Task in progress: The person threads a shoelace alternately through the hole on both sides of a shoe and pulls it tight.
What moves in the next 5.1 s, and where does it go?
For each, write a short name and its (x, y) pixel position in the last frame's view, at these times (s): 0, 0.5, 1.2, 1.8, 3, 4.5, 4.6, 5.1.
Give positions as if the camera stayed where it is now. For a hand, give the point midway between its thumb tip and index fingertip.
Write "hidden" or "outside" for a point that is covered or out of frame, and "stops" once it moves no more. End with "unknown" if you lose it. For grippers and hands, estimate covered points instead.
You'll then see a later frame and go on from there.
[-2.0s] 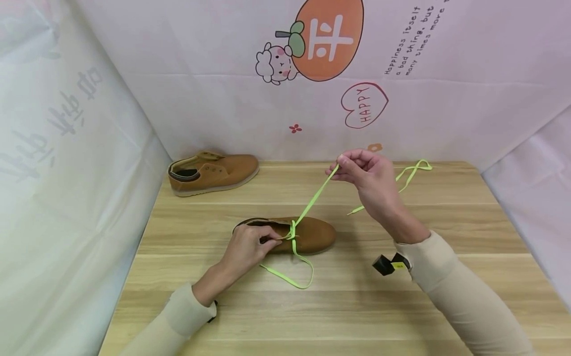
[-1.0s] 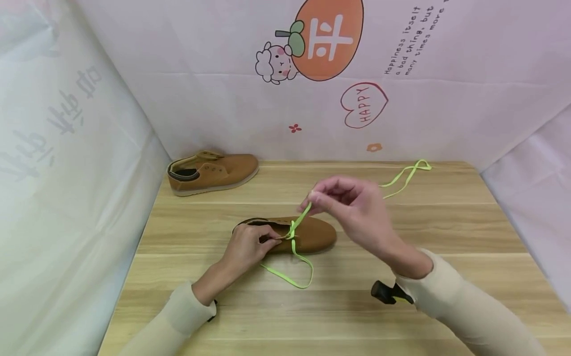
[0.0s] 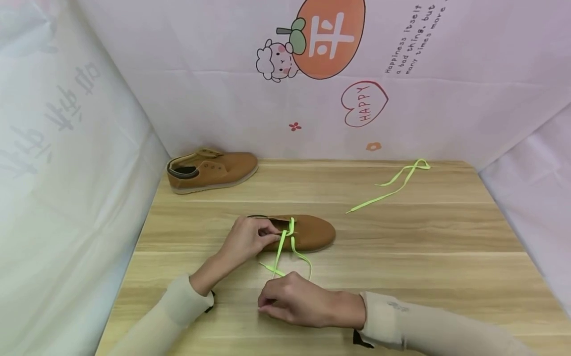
left hand: (285, 238) (285, 238) (285, 238) (285, 238) (285, 220) stops
right hand: (266, 311) (273, 305) (294, 280) (301, 277) (297, 274) (315, 243) (317, 235) (309, 212)

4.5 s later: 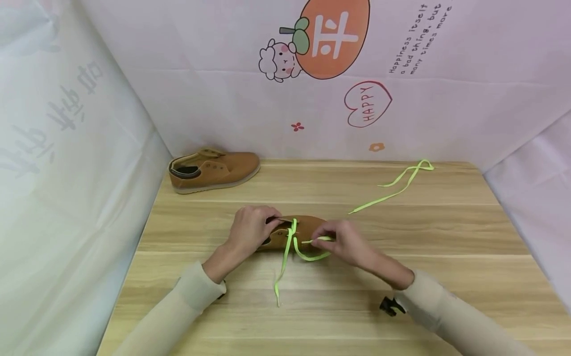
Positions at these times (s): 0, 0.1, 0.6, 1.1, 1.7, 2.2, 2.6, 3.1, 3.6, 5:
right hand: (318, 244) (319, 237) (311, 213) (301, 209) (295, 214) stops

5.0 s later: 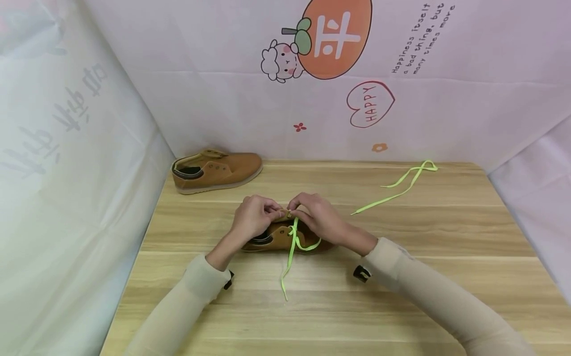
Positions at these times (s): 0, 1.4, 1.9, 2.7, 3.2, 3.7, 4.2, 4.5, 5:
left hand: (290, 214) (291, 217) (291, 216) (291, 216) (290, 218) (285, 224) (283, 240) stops
right hand: (295, 212) (299, 171) (299, 179) (304, 183) (316, 176) (316, 186) (312, 196) (308, 201) (299, 215)

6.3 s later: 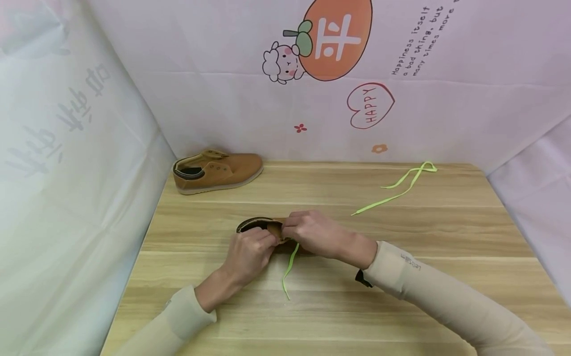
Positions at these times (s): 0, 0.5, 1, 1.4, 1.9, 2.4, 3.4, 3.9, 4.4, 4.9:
neon green shoelace: (295, 248) (296, 248) (296, 250) (296, 253) (296, 256) (297, 255) (295, 229) stops
right hand: (294, 233) (292, 235) (291, 232) (290, 237) (288, 240) (288, 239) (305, 238) (324, 236) (347, 234) (359, 219)

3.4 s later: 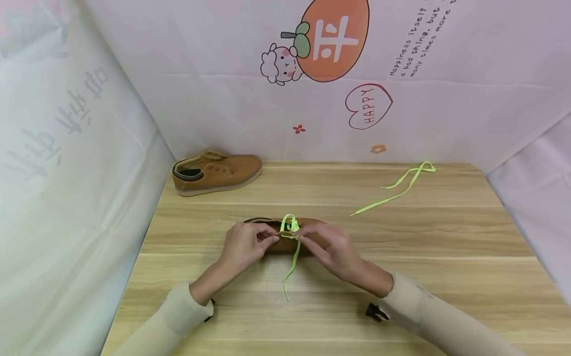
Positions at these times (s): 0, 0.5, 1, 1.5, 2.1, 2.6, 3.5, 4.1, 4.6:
right hand: (304, 238) (322, 237) (346, 234) (358, 219) (336, 247) (295, 298) (275, 308) (284, 298) (289, 295)

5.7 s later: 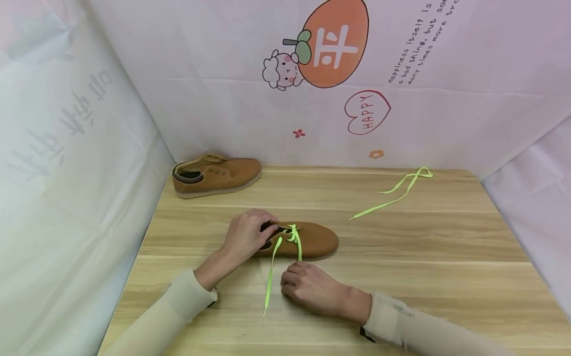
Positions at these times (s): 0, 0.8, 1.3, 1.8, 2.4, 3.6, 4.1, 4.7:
right hand: (292, 289) (290, 277) (295, 247) (298, 232) (296, 229) (289, 222) stops

